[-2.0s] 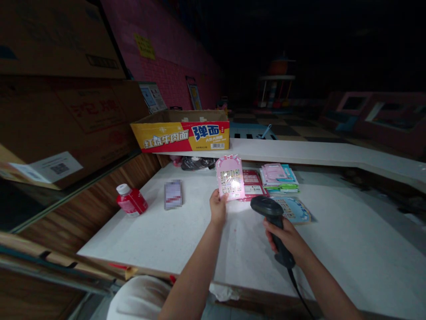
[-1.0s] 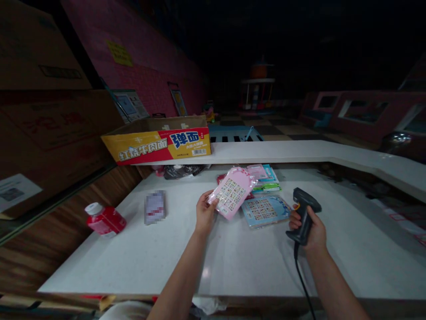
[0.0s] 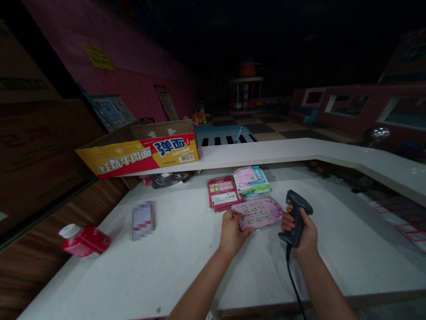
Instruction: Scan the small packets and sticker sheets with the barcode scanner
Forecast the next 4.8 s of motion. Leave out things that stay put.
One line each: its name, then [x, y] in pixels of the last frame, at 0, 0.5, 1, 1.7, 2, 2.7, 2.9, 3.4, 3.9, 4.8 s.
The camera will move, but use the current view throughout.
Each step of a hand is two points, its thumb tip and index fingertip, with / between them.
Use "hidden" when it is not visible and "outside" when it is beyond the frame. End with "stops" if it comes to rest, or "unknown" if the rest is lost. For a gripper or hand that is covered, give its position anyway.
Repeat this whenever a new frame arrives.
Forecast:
black barcode scanner: [297, 214] [291, 216] [291, 217] [245, 225] [234, 237] [236, 237] [239, 232] [263, 227] [284, 223] [280, 219]
pink sticker sheet: [257, 213] [245, 219] stops
red packet with white label: [222, 191] [222, 191] [221, 192] [197, 196] [189, 196] [191, 195] [191, 196] [182, 210] [182, 207] [180, 207]
left hand: [252, 231]/[246, 217] [213, 206]/[210, 203] [213, 203]/[203, 202] [190, 213]/[190, 213] [185, 214]/[185, 213] [186, 213]/[187, 213] [186, 213]/[186, 213] [175, 223]/[175, 214] [195, 224]/[196, 217] [217, 208]/[211, 206]
right hand: [298, 209]/[291, 211] [293, 211]/[286, 213] [292, 213]/[285, 214] [235, 222]/[237, 221] [220, 237]/[227, 240] [222, 236]/[229, 240] [226, 230]/[232, 233] [251, 224]/[253, 223] [283, 218]/[278, 218] [280, 215]/[274, 217]

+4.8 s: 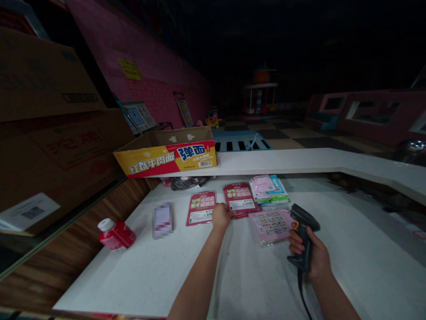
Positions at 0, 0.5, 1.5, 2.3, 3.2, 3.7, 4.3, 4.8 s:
black barcode scanner: [304, 232] [302, 232] [297, 234] [271, 243] [294, 239] stops
red packet with white label: [240, 197] [239, 197] [225, 199] [222, 199] [215, 205] [203, 209] [200, 209] [199, 209]
left hand: [233, 213]/[228, 210] [231, 208]/[228, 210] [221, 215]/[218, 211] [218, 217]/[217, 211] [203, 218]/[199, 214] [192, 220]/[190, 213] [214, 222]/[219, 218] [224, 214]/[224, 209]
right hand: [304, 227]/[296, 228] [303, 227]/[296, 228] [293, 227]/[287, 229] [258, 240]/[265, 250] [293, 232]/[286, 235] [295, 232]/[286, 235] stops

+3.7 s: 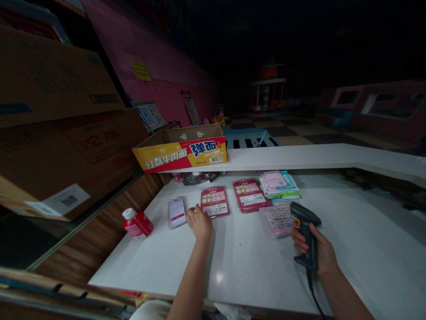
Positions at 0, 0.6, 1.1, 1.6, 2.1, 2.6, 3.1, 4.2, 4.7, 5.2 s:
red packet with white label: [250, 194] [250, 194] [250, 194] [250, 194] [250, 194] [248, 190] [241, 192] [240, 192] [231, 196] [212, 201]
left hand: [205, 211]/[202, 205] [225, 215]/[230, 211] [234, 207]/[234, 203] [244, 205]/[236, 202] [236, 201]/[233, 200] [240, 198]/[234, 199] [235, 208]/[233, 205] [235, 209]/[232, 206] [224, 210]/[221, 208] [200, 210]/[199, 205]
right hand: [307, 224]/[298, 227] [308, 225]/[299, 227] [309, 224]/[299, 225] [309, 222]/[299, 225] [309, 222]/[297, 224] [309, 223]/[297, 225] [301, 223]/[292, 226] [300, 228]/[292, 228] [315, 225]/[306, 226] [314, 226]/[303, 226]

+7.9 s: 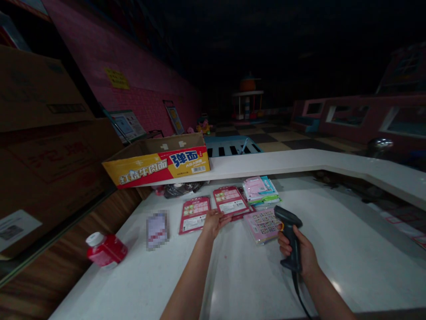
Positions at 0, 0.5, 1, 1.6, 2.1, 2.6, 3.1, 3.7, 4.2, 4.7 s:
black barcode scanner: [290, 234] [287, 237] [271, 240] [281, 237] [287, 237] stops
red packet with white label: [230, 202] [216, 203] [218, 204] [220, 202] [212, 206] [196, 217] stops
red packet with white label: hidden hidden hidden [228, 210] [228, 210] [228, 210] [228, 210] [228, 210] [234, 204] [234, 203]
left hand: [226, 211]/[221, 211] [220, 219]/[217, 215] [220, 220]/[217, 215] [220, 220]/[218, 216] [206, 219]/[207, 217] [183, 226]/[183, 219] [210, 228]/[219, 225] [215, 225]/[220, 222] [225, 217]/[221, 212] [230, 211]/[227, 210]
right hand: [291, 226]/[282, 231] [281, 230]/[277, 234] [259, 241]/[264, 245] [274, 232]/[270, 233] [287, 231]/[277, 233] stops

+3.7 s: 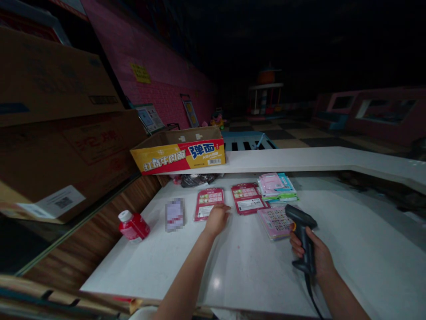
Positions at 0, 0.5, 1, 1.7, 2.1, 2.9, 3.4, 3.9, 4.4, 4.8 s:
black barcode scanner: [302, 234] [303, 232] [302, 232] [297, 233] [290, 235] [299, 234] stops
red packet with white label: [248, 197] [253, 194] [253, 193] [238, 190] [238, 190] [238, 190] [224, 193] [210, 204] stops
left hand: [228, 214]/[233, 212] [238, 208]/[234, 203] [244, 202]/[240, 201] [233, 209]/[229, 205] [233, 209]/[229, 206] [233, 209]/[229, 205] [215, 208]/[213, 203] [197, 215]/[196, 206] [222, 220]/[232, 215] [231, 213]/[236, 207]
right hand: [303, 227]/[293, 229] [304, 226]/[293, 228] [304, 225]/[293, 227] [291, 225]/[285, 228] [276, 234]/[281, 239] [294, 227]/[287, 228] [301, 227]/[291, 229] stops

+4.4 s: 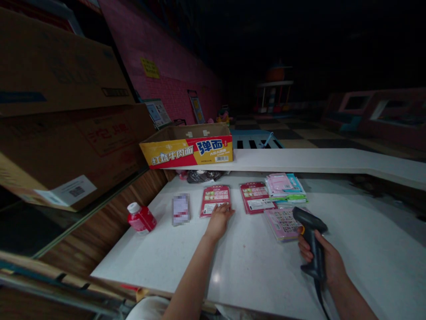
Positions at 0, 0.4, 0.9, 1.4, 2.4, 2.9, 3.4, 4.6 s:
black barcode scanner: [311, 237] [311, 236] [312, 234] [311, 234] [311, 236] [303, 241] [306, 239] [315, 239]
red packet with white label: [256, 196] [256, 196] [256, 196] [257, 194] [245, 189] [246, 189] [246, 189] [218, 200]
left hand: [227, 217]/[237, 213] [236, 211]/[242, 204] [245, 208]/[248, 208] [250, 206]/[242, 197] [241, 206]/[239, 202] [242, 205]/[239, 201] [242, 205]/[239, 202] [206, 210]/[206, 205]
right hand: [311, 230]/[300, 232] [312, 229]/[300, 232] [313, 226]/[300, 229] [312, 227]/[300, 229] [310, 227]/[299, 231] [290, 235]/[292, 239] [295, 232]/[293, 234] [313, 231]/[303, 234]

